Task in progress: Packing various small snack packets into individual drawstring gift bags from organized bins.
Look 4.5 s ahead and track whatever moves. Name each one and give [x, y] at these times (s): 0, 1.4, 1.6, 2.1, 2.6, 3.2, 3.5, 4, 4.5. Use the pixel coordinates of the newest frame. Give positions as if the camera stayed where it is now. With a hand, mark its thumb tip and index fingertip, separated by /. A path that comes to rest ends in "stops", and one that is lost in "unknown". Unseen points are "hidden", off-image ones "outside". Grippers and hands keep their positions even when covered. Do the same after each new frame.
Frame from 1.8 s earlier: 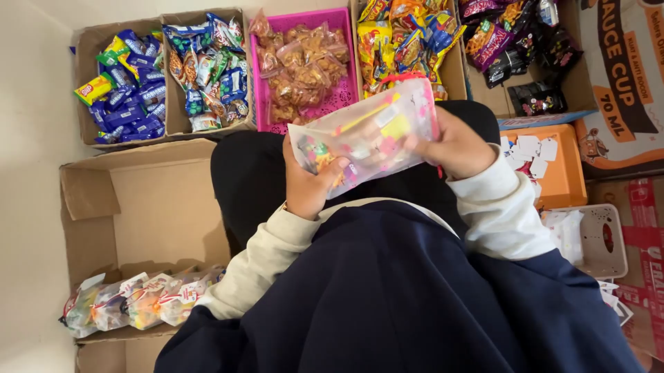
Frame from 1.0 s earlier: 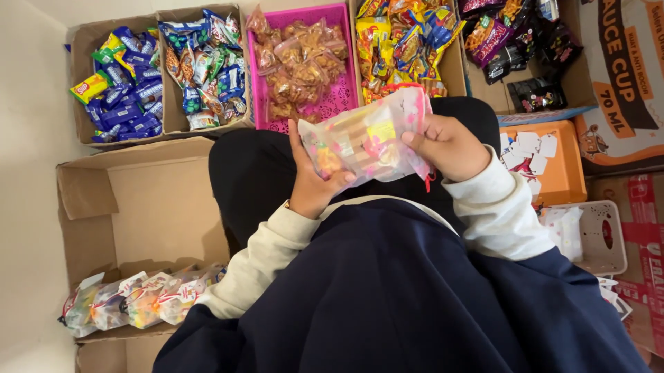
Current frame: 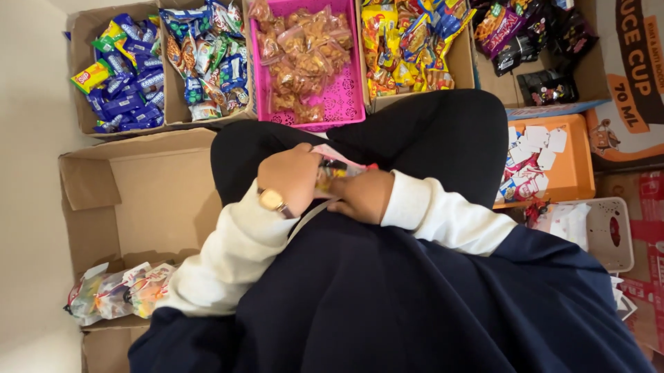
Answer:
translucent pink-patterned drawstring gift bag: [335, 171] [316, 94] [318, 83] [312, 84] [310, 107] [325, 125] [335, 119] [334, 122] [312, 109]
orange and white snack packet: [212, 91] [212, 91] [212, 91] [201, 90] [222, 93] [312, 118] [327, 111] [322, 113] [294, 99]
left hand: [310, 176]/[315, 167] [250, 125]/[239, 110] [257, 125]/[243, 108] [223, 116]/[217, 114] [259, 134]/[241, 111] [303, 142]/[313, 133] [317, 128]/[318, 123] [303, 125]/[315, 115] [285, 135]/[268, 94]
right hand: [337, 210]/[334, 192] [350, 100]/[338, 68] [343, 95]/[338, 61] [341, 97]/[332, 61] [331, 119]/[319, 82] [344, 142]/[328, 95] [338, 153]/[315, 104] [365, 141]/[346, 100] [343, 124]/[328, 77]

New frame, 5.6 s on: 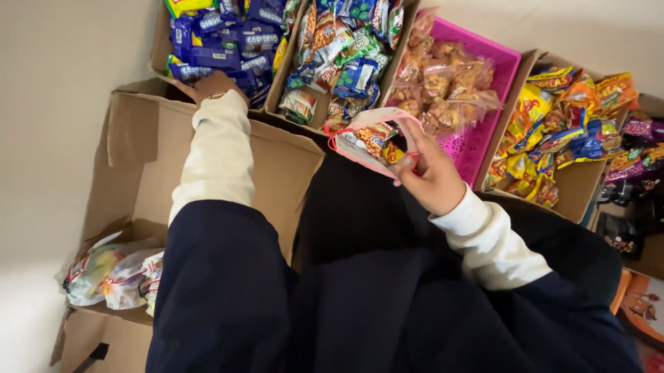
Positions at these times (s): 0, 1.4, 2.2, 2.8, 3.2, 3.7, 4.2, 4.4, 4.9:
translucent pink-patterned drawstring gift bag: [371, 142] [419, 270] [423, 315] [415, 309] [428, 321] [424, 315] [416, 303] [419, 301] [414, 310]
orange and white snack packet: [372, 136] hidden [427, 309] [421, 300] [434, 305] [430, 296] [420, 287] [422, 285] hidden
blue snack packet: [216, 77] [430, 301] [457, 319] [449, 308] [466, 307] [458, 297] [448, 287] [451, 285] hidden
left hand: [233, 99]/[218, 94] [432, 330]/[436, 268] [396, 317]/[397, 310] [371, 294]/[377, 291] [359, 303]/[372, 288] [350, 312]/[362, 302] [319, 311]/[332, 305] [324, 306]/[335, 301] [353, 313]/[357, 294]
right hand: [401, 173]/[407, 121] [415, 291]/[443, 233] [442, 324]/[441, 301] [463, 314]/[447, 301] [494, 319]/[488, 300] [506, 299]/[490, 270] [547, 268]/[536, 251] [551, 261]/[551, 261] [455, 315]/[454, 295]

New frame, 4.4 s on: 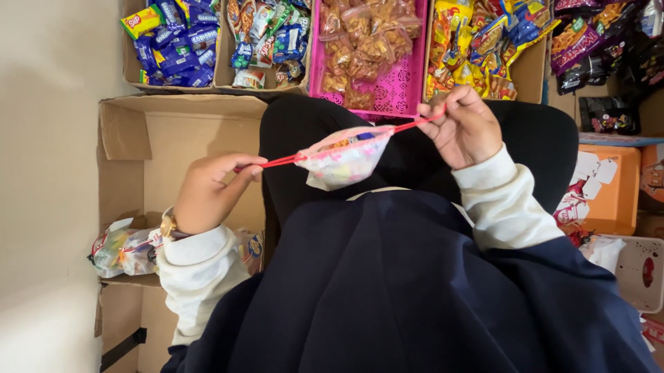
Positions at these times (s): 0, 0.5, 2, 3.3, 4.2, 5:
translucent pink-patterned drawstring gift bag: [344, 159] [344, 168] [432, 151] [580, 175] stops
blue snack packet: [364, 136] hidden hidden [599, 164] [603, 176] [600, 171]
red and white paper gift tag: hidden hidden hidden [584, 189] [654, 209] [643, 195]
left hand: [259, 170]/[265, 162] [282, 168]/[278, 150] [413, 137]/[412, 133] [571, 152]/[560, 149] [564, 165]/[562, 159] [564, 163]/[564, 156]
right hand: [454, 101]/[451, 99] [380, 163]/[371, 144] [525, 139]/[519, 145] [588, 194]/[592, 190] outside [645, 188]/[648, 171]

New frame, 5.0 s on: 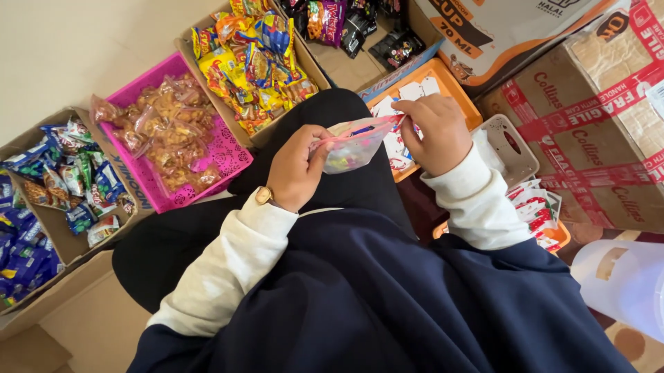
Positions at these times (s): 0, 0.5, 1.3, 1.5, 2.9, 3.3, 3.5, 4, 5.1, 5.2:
translucent pink-patterned drawstring gift bag: [353, 146] [350, 152] [356, 157] [359, 164] [318, 184] [329, 178] [333, 178] [324, 189] [334, 181] [331, 180]
blue snack packet: [362, 131] [362, 146] hidden hidden hidden hidden hidden hidden hidden hidden
red and white paper gift tag: [405, 122] [410, 130] [424, 153] [417, 164] hidden [363, 147] [379, 145] [348, 203] [357, 203] [361, 199]
left hand: [333, 145]/[329, 140] [318, 160]/[320, 154] [261, 186]/[258, 189] [253, 189]/[249, 198] [314, 154]/[341, 174] [273, 141]/[315, 163] [276, 145]/[319, 165] [313, 157]/[345, 172] [340, 175]/[320, 165] [339, 177]/[325, 166]
right hand: [403, 117]/[390, 106] [423, 122]/[407, 116] [454, 127]/[481, 140] [470, 121]/[492, 137] [322, 193]/[327, 143] [350, 148]/[349, 145] [378, 139]/[367, 124] [335, 165]/[334, 175] [346, 157]/[343, 158] [341, 156]/[334, 154]

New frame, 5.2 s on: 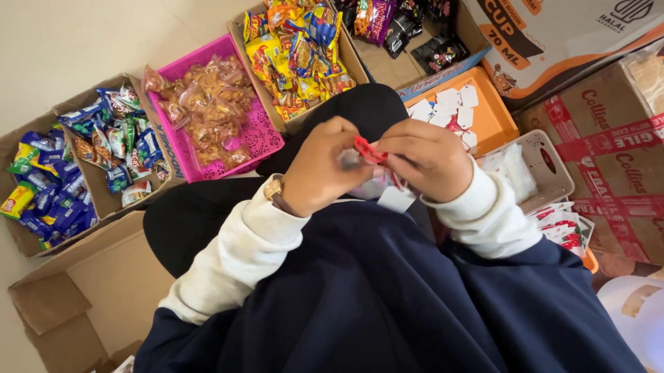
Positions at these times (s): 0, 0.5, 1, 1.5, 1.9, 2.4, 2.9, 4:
translucent pink-patterned drawstring gift bag: [368, 174] [361, 174] [352, 166] [340, 168] [358, 172] [367, 183] [340, 158] [67, 298]
red and white paper gift tag: [395, 197] [388, 200] [382, 203] [375, 206] [384, 193] [385, 199] [386, 179] [73, 325]
left hand: [375, 172]/[363, 160] [367, 134]/[382, 139] [321, 90]/[336, 94] [308, 89]/[317, 88] [342, 182]/[352, 82] [369, 183]/[395, 143] [351, 136]/[339, 86] [114, 282]/[78, 267]
right hand: [383, 151]/[376, 148] [383, 170]/[366, 161] [363, 203]/[361, 194] [371, 210]/[364, 199] [375, 148]/[359, 145] [424, 90]/[443, 38] [394, 188]/[395, 190] [363, 127]/[355, 86]

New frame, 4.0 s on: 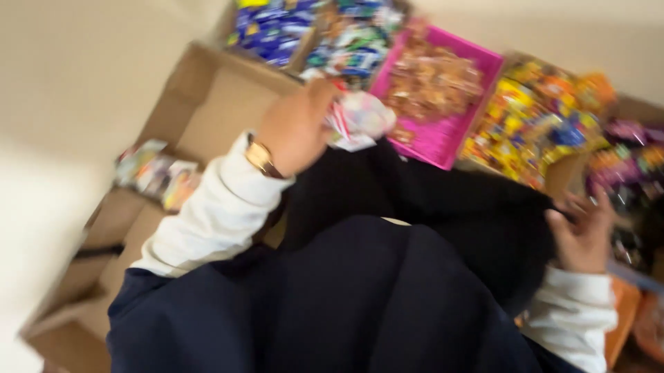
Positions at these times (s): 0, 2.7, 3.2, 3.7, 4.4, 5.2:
translucent pink-patterned drawstring gift bag: [360, 117] [153, 148] [181, 124] stops
red and white paper gift tag: [351, 140] [152, 148] [177, 130] stops
white drawstring bag with small red prints: outside outside outside outside outside [649, 347]
left hand: [331, 123]/[336, 92] [198, 150]/[194, 141] [267, 114]/[262, 105] [375, 111]/[363, 117] [354, 80]/[335, 89] [429, 127]/[426, 117]

